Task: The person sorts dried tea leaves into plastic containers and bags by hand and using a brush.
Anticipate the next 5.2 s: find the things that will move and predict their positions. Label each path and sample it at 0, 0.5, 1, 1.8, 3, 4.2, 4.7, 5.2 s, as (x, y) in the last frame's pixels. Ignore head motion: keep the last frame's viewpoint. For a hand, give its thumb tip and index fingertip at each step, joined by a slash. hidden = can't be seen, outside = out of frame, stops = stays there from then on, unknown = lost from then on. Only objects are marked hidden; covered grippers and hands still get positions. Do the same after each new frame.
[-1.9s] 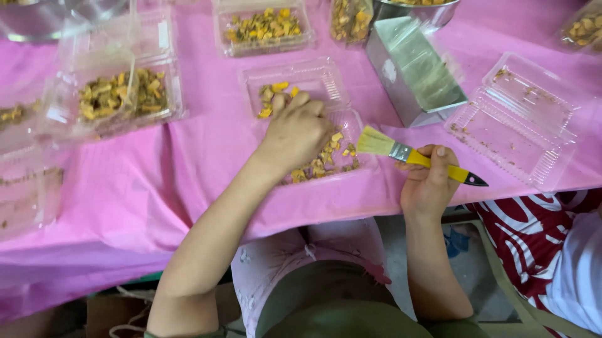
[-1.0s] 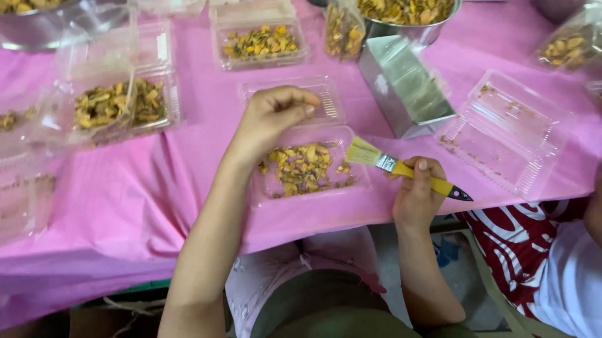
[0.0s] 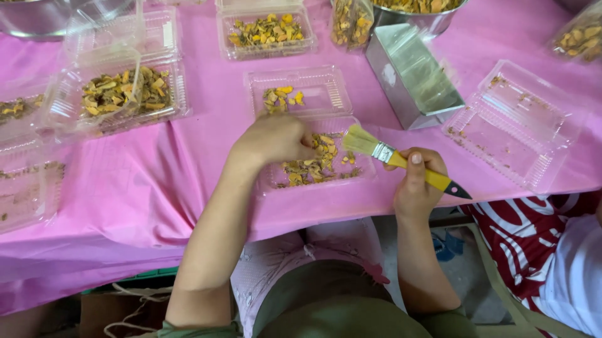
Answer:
yellow-handled paintbrush: (403, 161) (393, 163) (385, 165) (412, 157) (403, 142) (385, 150) (405, 160) (403, 162)
bright yellow dried leaf piece: hidden (320, 134) (325, 109) hidden hidden hidden hidden hidden
orange dried leaf piece: hidden hidden hidden hidden (331, 98) (334, 105) (332, 113) hidden
left hand: (312, 155)/(306, 153) (313, 133)/(304, 140) (320, 109)/(327, 112) (310, 113)/(313, 104) (330, 102)/(337, 96) (339, 113)/(349, 106) (327, 118)/(332, 110) (269, 101)/(270, 76)
right hand: (417, 151)/(405, 158) (402, 163)/(398, 158) (377, 159)/(378, 158) (425, 148)/(412, 151) (404, 140)/(399, 138) (393, 144)/(387, 150) (407, 170)/(399, 162) (406, 152)/(399, 155)

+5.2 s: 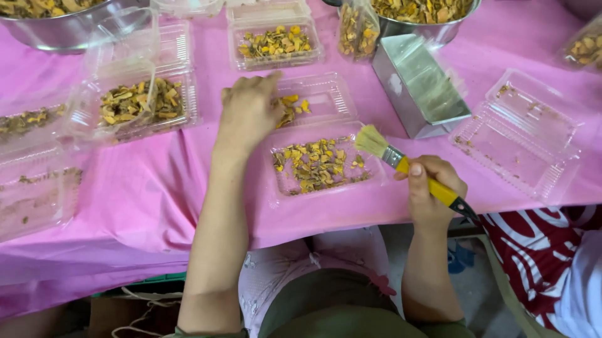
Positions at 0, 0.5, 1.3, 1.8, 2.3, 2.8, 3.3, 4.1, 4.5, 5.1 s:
yellow-handled paintbrush: (412, 170) (405, 169) (379, 180) (389, 166) (405, 170) (404, 171) (409, 168) (398, 171) (408, 167) (385, 178)
small dried leaf piece: hidden hidden (333, 135) (333, 122) hidden hidden hidden hidden hidden hidden
yellow dried leaf piece: hidden hidden hidden hidden hidden hidden (343, 134) (347, 128) (350, 127) (332, 109)
left hand: (280, 110)/(282, 85) (300, 142)/(297, 147) (330, 132)/(337, 129) (325, 125)/(331, 124) (298, 116)/(300, 111) (316, 146)/(313, 145) (338, 132)/(343, 130) (343, 132)/(352, 127) (346, 133)/(355, 123) (334, 117)/(335, 104)
right hand: (415, 160)/(409, 162) (409, 158)/(403, 161) (373, 175)/(376, 177) (386, 168)/(387, 161) (407, 156)/(400, 162) (407, 156)/(400, 161) (415, 166)/(410, 161) (408, 172)/(402, 170) (422, 170)/(416, 165) (390, 169)/(385, 172)

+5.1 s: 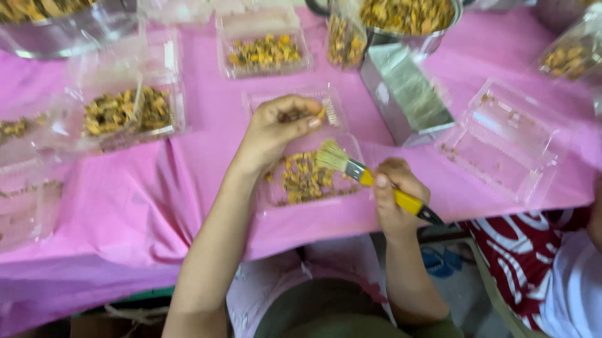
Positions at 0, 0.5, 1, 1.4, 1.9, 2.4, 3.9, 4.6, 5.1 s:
yellow-handled paintbrush: (374, 182) (393, 176) (390, 177) (392, 178) (371, 171) (393, 166) (410, 176) (370, 178) (341, 173)
long yellow dried leaf piece: hidden hidden hidden hidden (318, 128) (302, 106) hidden hidden hidden
orange-brown dried leaf piece: hidden hidden hidden hidden hidden hidden hidden (325, 122) (316, 112)
left hand: (323, 122)/(324, 109) (291, 138)/(291, 139) (297, 143)/(295, 143) (293, 149)/(290, 149) (316, 131)/(325, 128) (298, 103)/(303, 104) (326, 149)/(321, 151) (320, 117)/(331, 122) (312, 109)/(320, 124)
right hand: (378, 173)/(374, 175) (402, 166)/(395, 169) (394, 166)/(388, 169) (398, 168)/(390, 170) (374, 173)/(370, 170) (391, 160)/(386, 162) (420, 164)/(406, 167) (364, 172)/(368, 173) (338, 169)/(341, 165)

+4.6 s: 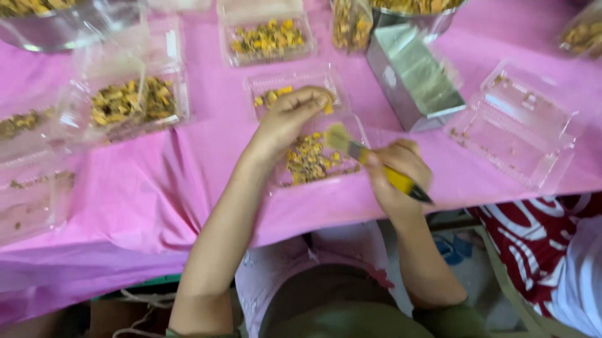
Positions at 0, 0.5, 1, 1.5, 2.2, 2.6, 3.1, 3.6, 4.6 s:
yellow-handled paintbrush: (375, 162) (346, 157) (383, 161) (387, 160) (365, 156) (388, 147) (388, 149) (410, 140) (387, 165)
orange-brown dried leaf piece: (328, 105) (318, 95) hidden hidden hidden hidden hidden hidden hidden
brown dried leaf piece: hidden hidden hidden hidden (309, 118) (312, 102) (324, 95) (321, 98) hidden
left hand: (323, 101)/(334, 105) (314, 91)/(323, 107) (255, 126)/(269, 127) (277, 127)/(274, 129) (305, 111)/(310, 118) (308, 94)/(316, 103) (322, 102)/(326, 83) (317, 106)/(325, 92) (260, 117)/(262, 121)
right hand: (369, 156)/(373, 157) (342, 153)/(345, 149) (385, 149)/(381, 154) (391, 147)/(385, 153) (365, 151)/(361, 152) (397, 156)/(384, 145) (396, 140)/(388, 143) (411, 148)/(405, 149) (391, 153)/(388, 164)

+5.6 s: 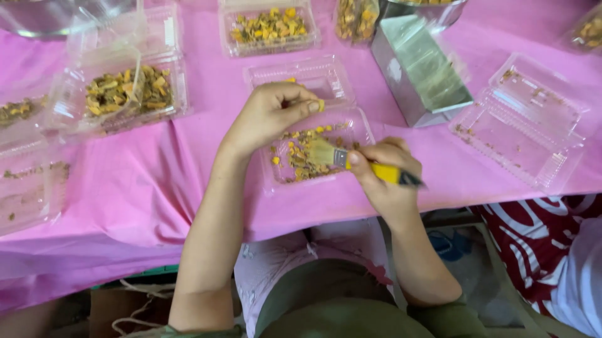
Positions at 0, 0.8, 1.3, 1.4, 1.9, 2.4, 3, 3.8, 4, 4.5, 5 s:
yellow-handled paintbrush: (362, 163) (385, 148) (404, 156) (408, 158) (411, 159) (409, 159) (387, 158) (375, 149) (398, 145) (405, 150) (405, 152)
tan dried leaf piece: hidden hidden hidden hidden hidden hidden (333, 114) (315, 95) hidden hidden hidden
left hand: (315, 107)/(323, 105) (314, 105)/(322, 106) (254, 73)/(264, 51) (273, 85)/(281, 73) (315, 132)/(307, 132) (325, 132)/(328, 136) (329, 113)/(336, 108) (312, 90)/(325, 91) (286, 82)/(292, 83) (317, 125)/(317, 125) (302, 121)/(306, 125)
right hand: (351, 156)/(357, 152) (385, 148)/(384, 154) (411, 143)/(406, 151) (414, 143)/(410, 151) (417, 142)/(412, 153) (415, 144)/(411, 151) (388, 151)/(385, 154) (373, 142)/(371, 143) (406, 136)/(395, 141) (413, 137)/(402, 141) (415, 140)/(402, 143)

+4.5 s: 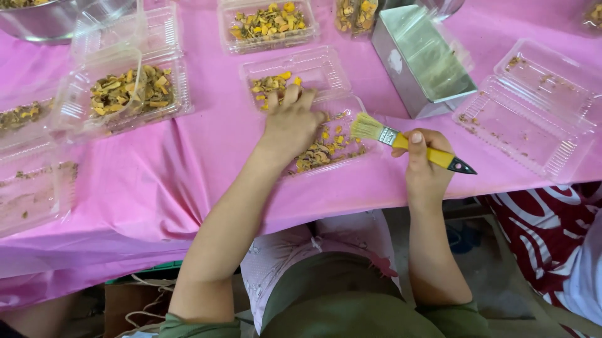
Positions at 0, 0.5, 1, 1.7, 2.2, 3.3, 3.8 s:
yellow-handled paintbrush: (410, 144) (410, 145) (397, 141) (382, 139) (402, 139) (385, 143) (382, 148)
small tan dried leaf piece: hidden hidden (332, 113) (319, 102) hidden hidden hidden
left hand: (320, 121)/(320, 121) (305, 118)/(310, 121) (328, 111)/(337, 104) (329, 101)/(337, 94) (269, 73)/(276, 75) (322, 102)/(332, 96) (305, 87)/(311, 88)
right hand: (417, 131)/(406, 135) (419, 133)/(406, 136) (396, 147)/(394, 136) (381, 139)/(379, 129) (407, 136)/(396, 139) (377, 149)/(373, 144) (385, 138)/(378, 148)

